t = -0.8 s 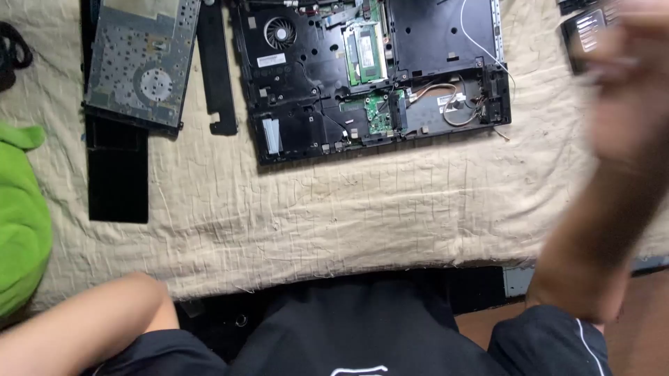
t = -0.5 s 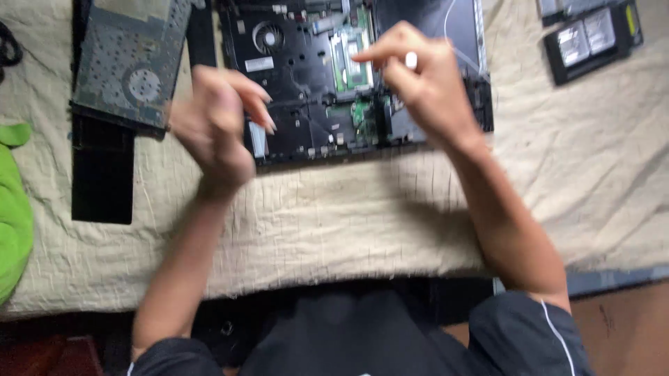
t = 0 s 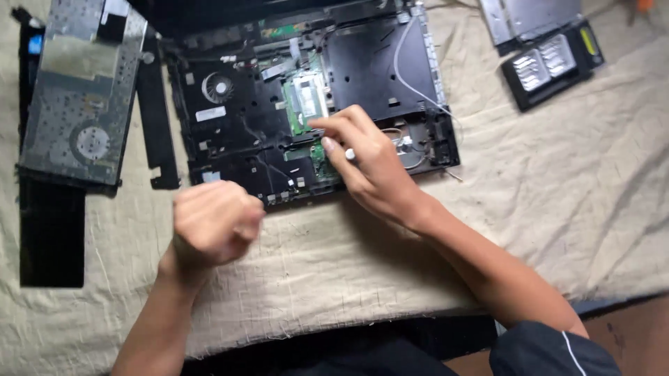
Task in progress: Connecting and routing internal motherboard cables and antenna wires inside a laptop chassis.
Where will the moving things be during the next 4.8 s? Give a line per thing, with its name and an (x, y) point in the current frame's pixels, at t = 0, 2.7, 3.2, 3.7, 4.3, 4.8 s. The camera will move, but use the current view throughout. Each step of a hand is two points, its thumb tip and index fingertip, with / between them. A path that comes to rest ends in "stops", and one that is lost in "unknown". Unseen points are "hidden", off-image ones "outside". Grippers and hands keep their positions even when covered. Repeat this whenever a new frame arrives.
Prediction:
white precision screwdriver: (349, 155) (353, 144) (345, 138) (333, 133) stops
right hand: (328, 143)/(310, 125) (325, 135)/(330, 145) (325, 136)/(328, 137) (311, 133)/(316, 135) (310, 134)/(316, 131) (310, 139)/(319, 137)

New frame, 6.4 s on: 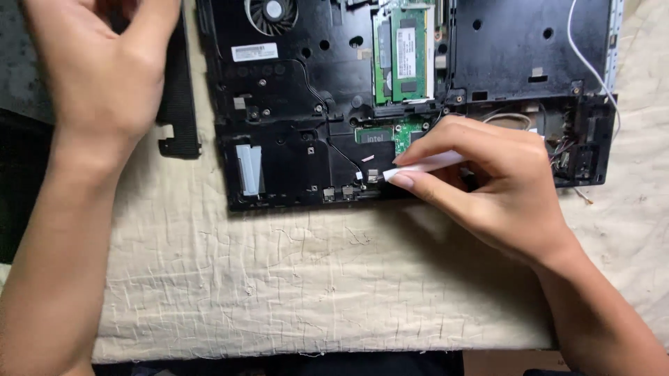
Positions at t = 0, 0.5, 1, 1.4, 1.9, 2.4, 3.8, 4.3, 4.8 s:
white precision screwdriver: (420, 166) (428, 178) (425, 176) stops
thin black antenna wire: (306, 81) (306, 81) (309, 86) (312, 83) (312, 80) (312, 77) (321, 30) (335, 73) (366, 66)
left hand: outside outside outside outside outside outside/(200, 8) (305, 97)/(340, 7) (325, 113)/(365, 80) (365, 171)/(376, 35)
right hand: (401, 178)/(405, 165) (405, 192)/(406, 184) (407, 189)/(410, 184) (408, 189)/(408, 181) stops

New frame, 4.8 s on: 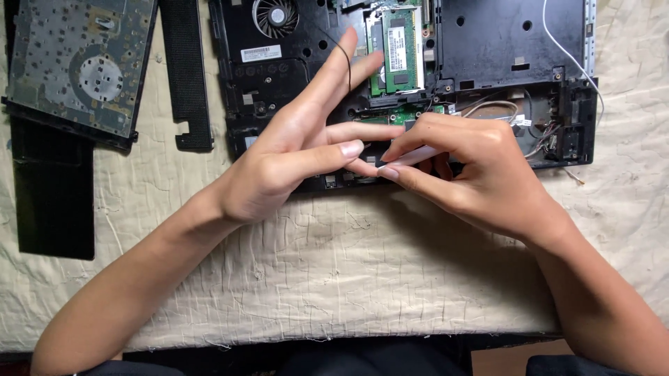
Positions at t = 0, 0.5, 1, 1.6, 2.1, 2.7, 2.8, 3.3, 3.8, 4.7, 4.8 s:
thin black antenna wire: (347, 59) (304, 70) (268, 34) (276, 67) (277, 69) (285, 66) (291, 65) (286, 71) (295, 84) (321, 96) (319, 94)
left hand: (350, 153)/(356, 32) (301, 110)/(335, 103) (282, 49)/(303, 49) (309, 98)/(314, 83) (319, 103)/(327, 96) (328, 103)/(330, 98) (328, 105)/(331, 99) (325, 130)/(323, 116) (346, 150)/(343, 134) (347, 137)/(348, 141) (346, 143)/(348, 150)

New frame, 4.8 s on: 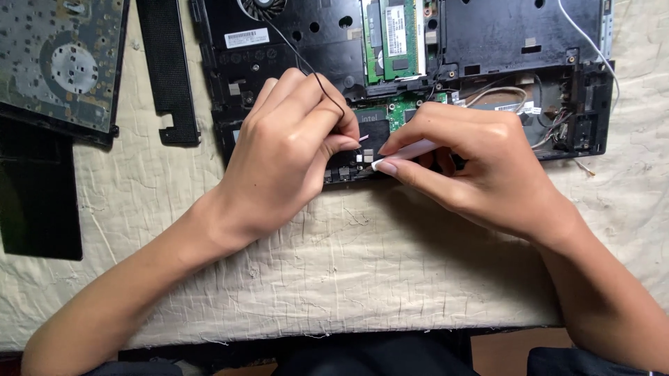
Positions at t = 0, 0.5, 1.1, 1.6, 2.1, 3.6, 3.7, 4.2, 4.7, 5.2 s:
thin black antenna wire: (317, 79) (316, 96) (319, 106) (316, 95) (310, 82) (300, 93) stops
left hand: (346, 133)/(349, 141) (364, 163)/(353, 170) (357, 167)/(356, 168) (356, 153)/(359, 164) (354, 134)/(353, 128) (337, 138)/(341, 135) (335, 137)/(339, 143) (340, 137)/(346, 139) (341, 136)/(344, 137) (342, 132)/(344, 132)
right hand: (388, 168)/(394, 160) (386, 168)/(392, 161) (384, 159)/(391, 154) (381, 166)/(383, 157) (374, 167)/(378, 159) (377, 167)/(383, 160) (378, 164)/(383, 157) (377, 165)/(384, 160) (377, 167)/(382, 163) (374, 166)/(379, 164)

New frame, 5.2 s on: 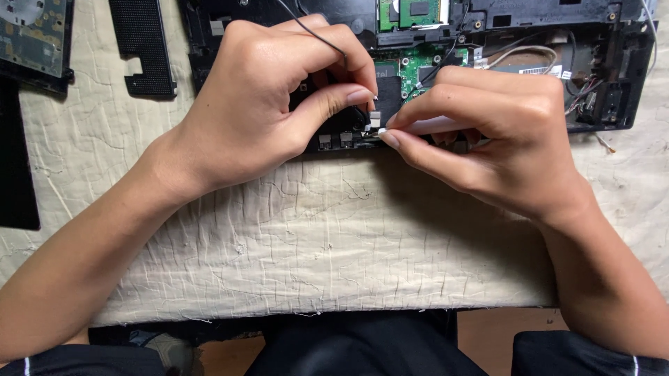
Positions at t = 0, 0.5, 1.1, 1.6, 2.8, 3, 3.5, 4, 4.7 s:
white precision screwdriver: (426, 126) (422, 129) (423, 127) (424, 128) (417, 138) (412, 144) (410, 148) (385, 158) (375, 151)
thin black antenna wire: (319, 38) (329, 40) (345, 47) (346, 48) (339, 42) (337, 42) (335, 43) (334, 49) (330, 44)
left hand: (363, 92)/(369, 91) (365, 134)/(367, 110) (357, 129)/(361, 124) (351, 130)/(358, 124) (366, 117)/(367, 100) (368, 118)/(366, 99) (361, 117)/(362, 101) (358, 115)/(356, 103) (359, 121)/(366, 106)
right hand: (396, 135)/(404, 133) (393, 137)/(399, 131) (394, 134)/(402, 127) (392, 136)/(403, 129) (385, 131)/(400, 137) (383, 130)/(398, 138) (382, 128)/(396, 145) (377, 138)/(387, 148) (374, 146)/(382, 150)

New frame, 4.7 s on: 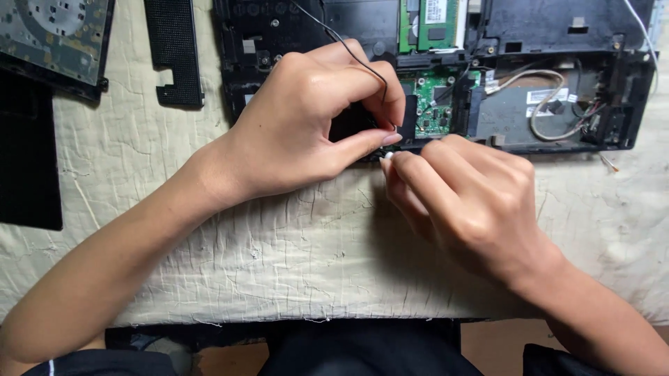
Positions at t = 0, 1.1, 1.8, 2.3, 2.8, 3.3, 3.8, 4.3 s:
white precision screwdriver: (395, 163) (438, 149) (435, 150) (440, 148) (435, 150) (430, 146) stops
thin black antenna wire: (362, 63) (373, 65) (359, 66) (356, 65) (355, 64) (355, 62) (353, 68) (345, 66)
left hand: (383, 135)/(392, 122) (387, 109)/(388, 99) (367, 107)/(374, 93) (362, 109)/(368, 98) (359, 107)/(360, 106) (356, 107)/(360, 112) (365, 116)/(362, 109) (364, 117)/(353, 111)
right hand: (394, 159)/(402, 163) (405, 144)/(413, 143) (403, 141)/(412, 144) (405, 138)/(415, 139) (401, 140)/(410, 142) (401, 133)/(412, 135) stops

